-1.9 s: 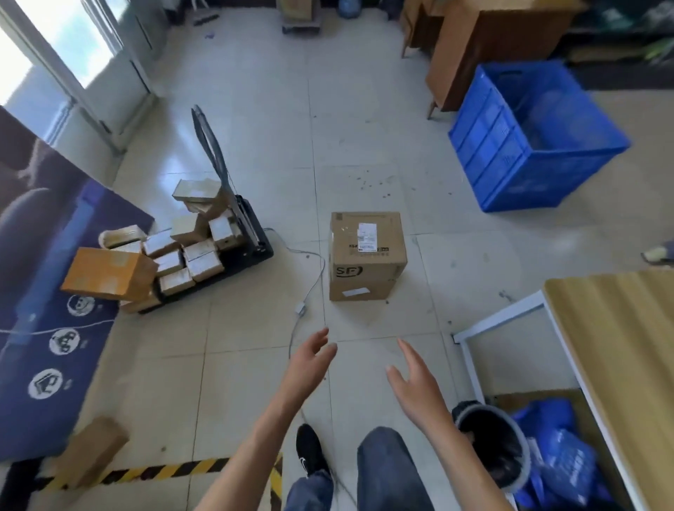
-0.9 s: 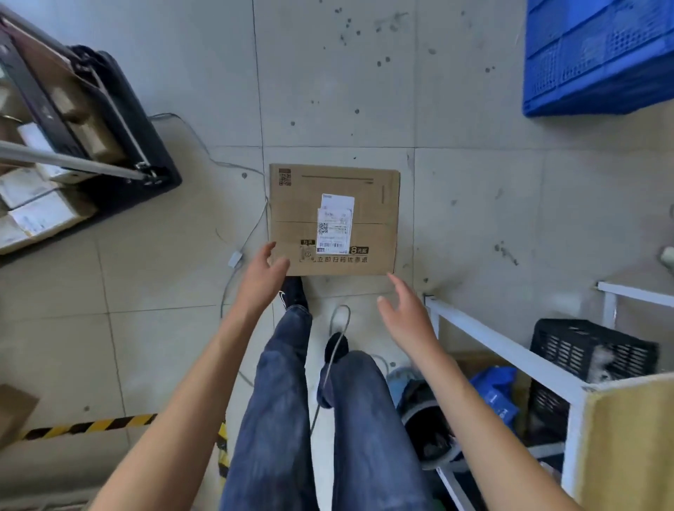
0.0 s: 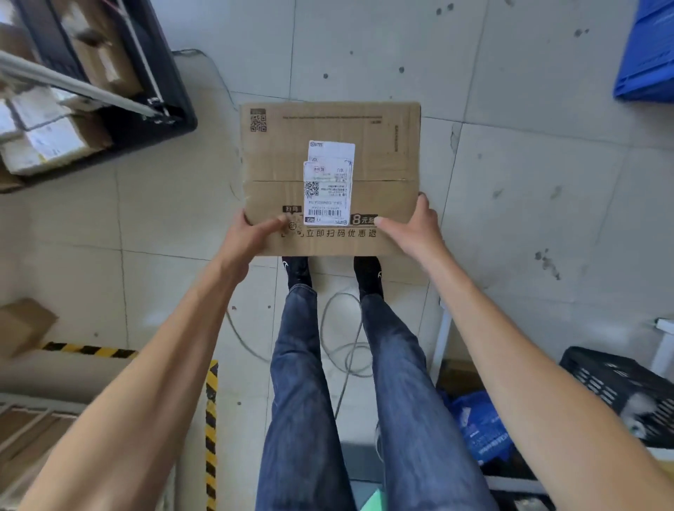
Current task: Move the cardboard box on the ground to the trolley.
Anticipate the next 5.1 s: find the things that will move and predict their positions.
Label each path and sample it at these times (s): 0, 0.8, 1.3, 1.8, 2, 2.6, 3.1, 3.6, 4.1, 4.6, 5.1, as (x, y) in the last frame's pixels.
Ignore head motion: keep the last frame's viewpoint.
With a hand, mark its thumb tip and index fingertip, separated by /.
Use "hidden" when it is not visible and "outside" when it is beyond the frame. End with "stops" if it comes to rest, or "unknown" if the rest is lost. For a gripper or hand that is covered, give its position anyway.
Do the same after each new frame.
SF cardboard box with white shipping label: (331, 179) outside outside outside outside outside outside outside stops
left hand: (290, 218)/(274, 209) outside outside outside outside outside outside outside outside outside outside
right hand: (376, 217)/(416, 197) outside outside outside outside outside outside outside outside outside outside

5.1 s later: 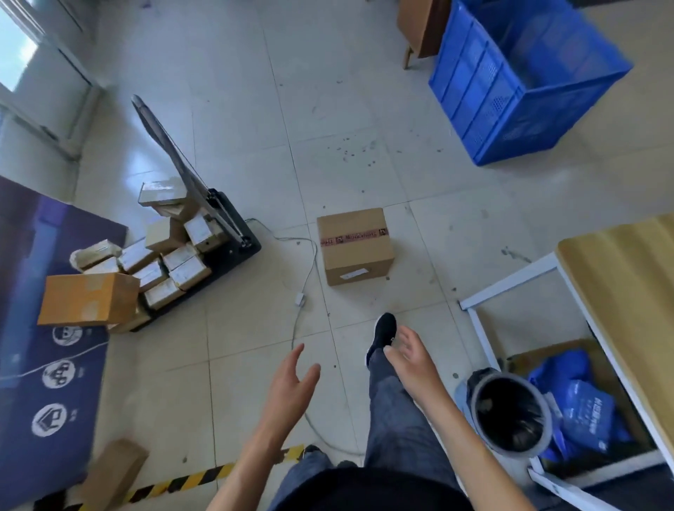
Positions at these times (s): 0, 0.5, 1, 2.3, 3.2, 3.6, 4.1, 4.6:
cardboard box with red THINKBIG tape: (355, 245) (355, 245) (355, 244) (258, 277) outside hidden hidden hidden
left hand: (316, 365)/(301, 342) (359, 223)/(346, 219) (334, 241)/(319, 237) (221, 319)/(212, 330) unknown
right hand: (383, 347)/(394, 325) (396, 213)/(404, 209) (380, 237)/(394, 238) (282, 221)/(275, 199) outside unknown

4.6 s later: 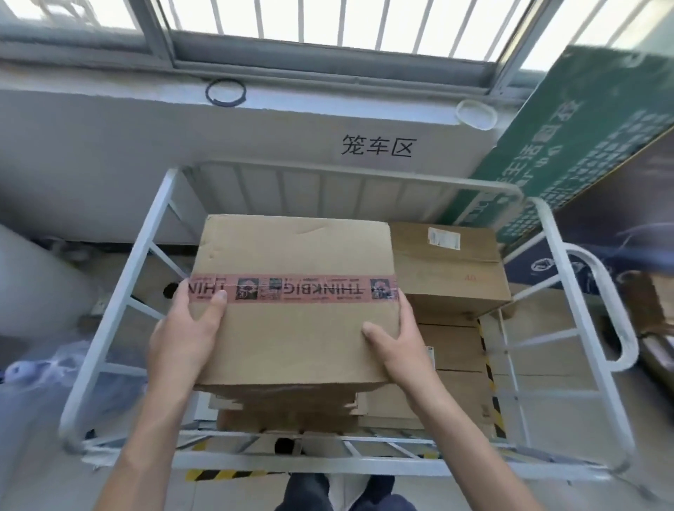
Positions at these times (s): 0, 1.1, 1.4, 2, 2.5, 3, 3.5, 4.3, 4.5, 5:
cardboard box with red THINKBIG tape: (296, 298) (295, 316) (295, 316) (295, 316) (295, 316) (294, 302) (504, 317) (420, 351) (420, 345) (426, 333)
left hand: (220, 290)/(197, 278) (393, 381)/(351, 338) (545, 415)/(491, 345) outside/(452, 449) (350, 417)/(306, 339) (245, 325)/(203, 299) (479, 340)/(418, 293) (401, 362)/(380, 345) (399, 356)/(381, 337) (405, 342)/(381, 320)
right hand: (365, 323)/(389, 284) (487, 372)/(486, 316) outside/(650, 340) outside/(585, 415) (432, 430)/(442, 351) (368, 317)/(394, 287) (600, 365)/(604, 337) (461, 363)/(473, 348) (462, 357)/(471, 341) (460, 343)/(476, 325)

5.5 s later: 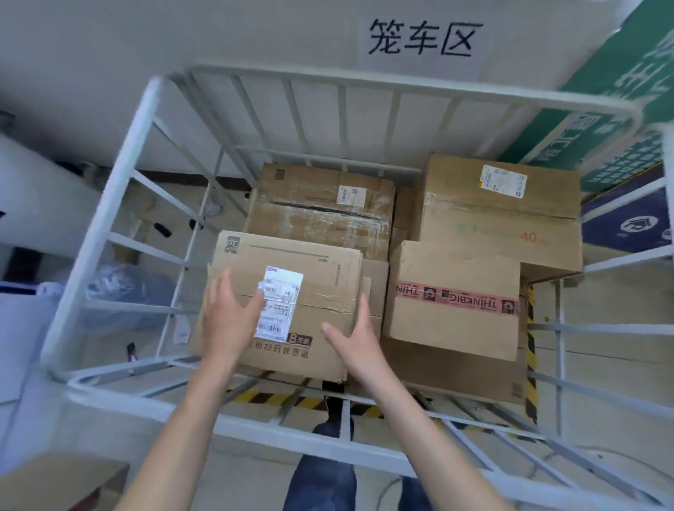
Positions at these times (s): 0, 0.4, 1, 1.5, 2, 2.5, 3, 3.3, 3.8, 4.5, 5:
SF cardboard box with white shipping label: (280, 306) (287, 306) (442, 337) (476, 304) (338, 158) (338, 195) (347, 207) (350, 204) (356, 201) stops
tan shoe box marked 350: (317, 332) (317, 332) (317, 332) (317, 332) (317, 332) (317, 332) (317, 332) (317, 332) (287, 336) (319, 292) (334, 295)
left hand: (260, 290)/(232, 265) (244, 309)/(222, 300) (419, 340)/(385, 308) (475, 303)/(448, 280) (308, 172)/(290, 162) (306, 205)/(298, 202) (312, 216)/(305, 208) (316, 212)/(307, 206) (265, 288)/(234, 283) (293, 285)/(272, 275) (305, 293)/(289, 279)
right hand: (321, 322)/(363, 290) (329, 325)/(355, 302) (543, 374)/(559, 350) (594, 332)/(603, 305) (410, 177)/(419, 161) (375, 206)/(381, 198) (387, 220)/(404, 211) (387, 217)/(410, 202) (352, 316)/(379, 298) (361, 335)/(365, 304) (375, 336)/(378, 306)

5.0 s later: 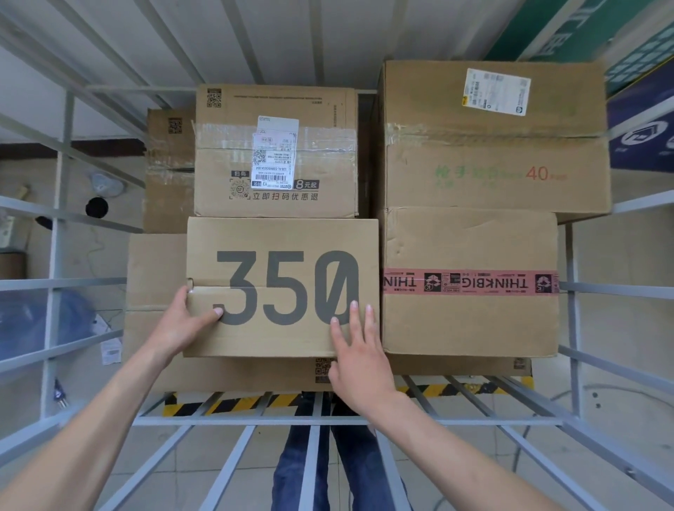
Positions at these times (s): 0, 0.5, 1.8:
SF cardboard box with white shipping label: (276, 153) (276, 153) (297, 148)
tan shoe box marked 350: (282, 287) (337, 284) (361, 283)
left hand: (223, 309)/(199, 289) (272, 309)/(254, 286) (251, 174)/(233, 169)
right hand: (336, 356)/(335, 311) (398, 345)/(393, 306) (460, 301)/(483, 262)

